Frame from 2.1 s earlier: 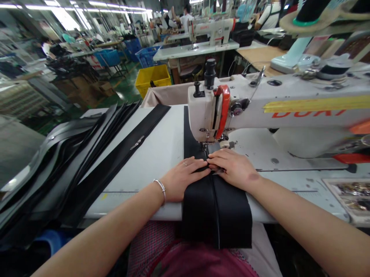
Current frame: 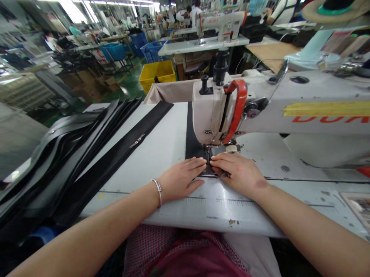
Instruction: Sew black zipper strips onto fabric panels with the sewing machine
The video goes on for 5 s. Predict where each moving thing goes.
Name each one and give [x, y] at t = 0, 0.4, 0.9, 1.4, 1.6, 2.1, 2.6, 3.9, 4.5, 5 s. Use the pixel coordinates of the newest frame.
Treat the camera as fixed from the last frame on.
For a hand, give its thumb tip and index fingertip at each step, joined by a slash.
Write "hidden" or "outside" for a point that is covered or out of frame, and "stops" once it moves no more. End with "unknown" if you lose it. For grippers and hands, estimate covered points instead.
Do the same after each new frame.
black fabric panel with center zipper: [194, 138] [193, 139] [192, 137] [195, 144] [194, 143] [191, 129] stops
black panel with zipper edge: [121, 154] [121, 154] [121, 154] [121, 154] [121, 154] [121, 154] [148, 216] [230, 223] [234, 221] [240, 232]
black fabric strip: hidden hidden hidden hidden hidden hidden hidden [82, 178] [140, 230] [153, 206]
metal thread snips: [221, 174] [219, 171] hidden hidden hidden hidden [169, 235] [227, 185] [224, 177] [227, 184]
left hand: [204, 183]/[210, 167] [207, 174]/[210, 162] [206, 168]/[210, 158] [203, 166]/[208, 156] [203, 167]/[208, 157] [202, 171]/[206, 156] [161, 174]/[163, 159] [99, 180]/[102, 172] [129, 220]/[130, 183] [143, 174]/[150, 156]
right hand: [217, 168]/[210, 165] [217, 167]/[210, 160] [217, 164]/[211, 156] [216, 162]/[210, 154] [216, 164]/[210, 157] [219, 162]/[209, 152] [171, 229]/[158, 210] [221, 182]/[220, 165] [220, 174]/[220, 158] [222, 181]/[214, 167]

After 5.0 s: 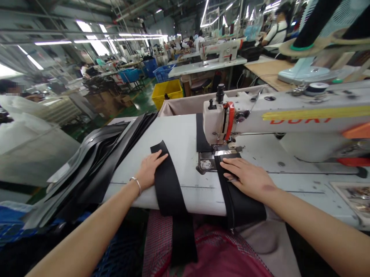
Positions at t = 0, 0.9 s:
black fabric strip: [172, 196] [210, 191]
left hand: [163, 171]/[169, 156] [208, 182]/[219, 166]

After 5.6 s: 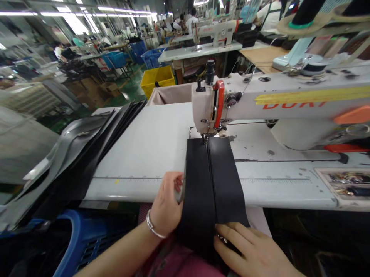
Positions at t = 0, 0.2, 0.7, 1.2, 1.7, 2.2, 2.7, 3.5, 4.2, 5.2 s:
black panel with zipper edge: [229, 204] [229, 201] [229, 188] [225, 171] [223, 164] [222, 160] [227, 179] [227, 180] [225, 173] [214, 142]
black fabric strip: [198, 204] [198, 206] [201, 195] [199, 181] [199, 176] [198, 172] [198, 176] [199, 176] [200, 169] [194, 138]
metal thread snips: hidden hidden hidden [226, 218] [225, 212] [224, 206] [216, 160] [218, 158] [220, 164] [219, 163]
left hand: [188, 195]/[194, 175] [186, 207]/[214, 189] [194, 203]/[213, 177] [196, 181]/[212, 162] [194, 178]/[211, 158] [193, 175]/[209, 154] [197, 177]/[213, 165] [197, 180]/[210, 161] [196, 178]/[211, 160] [205, 177]/[211, 160]
right hand: [232, 256]/[214, 243] [229, 252]/[214, 243] [226, 227]/[213, 221] [220, 204]/[211, 196] [220, 200]/[212, 193] [222, 195]/[211, 189] [216, 154]/[215, 154] [214, 153]/[211, 148] [216, 159]/[209, 155] [215, 158]/[209, 154]

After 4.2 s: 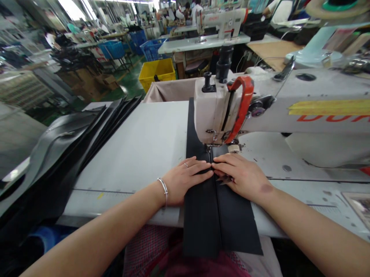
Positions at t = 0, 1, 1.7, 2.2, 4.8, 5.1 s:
black panel with zipper edge: [231, 192] [219, 153] [218, 150] [218, 150] hidden [198, 144]
black fabric strip: [201, 185] [195, 145] [194, 139] [193, 135] hidden [191, 130]
metal thread snips: [225, 180] [224, 179] [223, 177] [221, 169] hidden hidden
left hand: [195, 195]/[214, 174] [207, 196]/[214, 174] [206, 180]/[211, 166] [207, 170]/[210, 158] unknown
right hand: [220, 173]/[212, 167] [219, 172]/[211, 166] [220, 171]/[211, 163] [218, 165]/[211, 154] unknown

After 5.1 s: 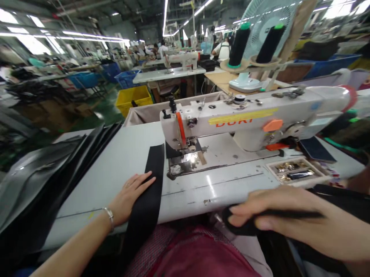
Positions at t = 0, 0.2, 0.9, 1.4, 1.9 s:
black fabric strip: [145, 209] [145, 209] [150, 208] [181, 205] [180, 202]
black zipper strip: [254, 222] [195, 201] [196, 197] stops
left hand: [142, 197]/[156, 179] [145, 195]/[156, 177] [154, 167]/[160, 158] [177, 185]/[188, 168] [178, 178]/[188, 169]
right hand: [254, 215]/[239, 206] [194, 173]/[195, 170] [191, 173]/[194, 164] [193, 170]/[187, 164] [193, 172]/[187, 164]

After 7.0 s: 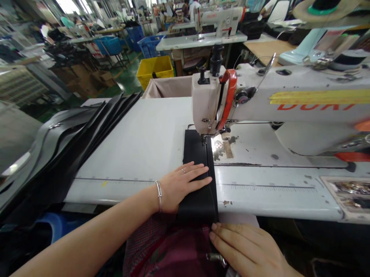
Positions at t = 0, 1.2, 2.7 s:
black fabric strip: [198, 202] [196, 185] [195, 180]
black zipper strip: [214, 208] [212, 187] [212, 190]
metal thread snips: [217, 259] hidden [214, 177]
left hand: [187, 206]/[212, 180] [190, 187]/[211, 167] [202, 217]/[204, 218]
right hand: [231, 253]/[210, 238] [231, 240]/[211, 226] [217, 172]/[216, 173]

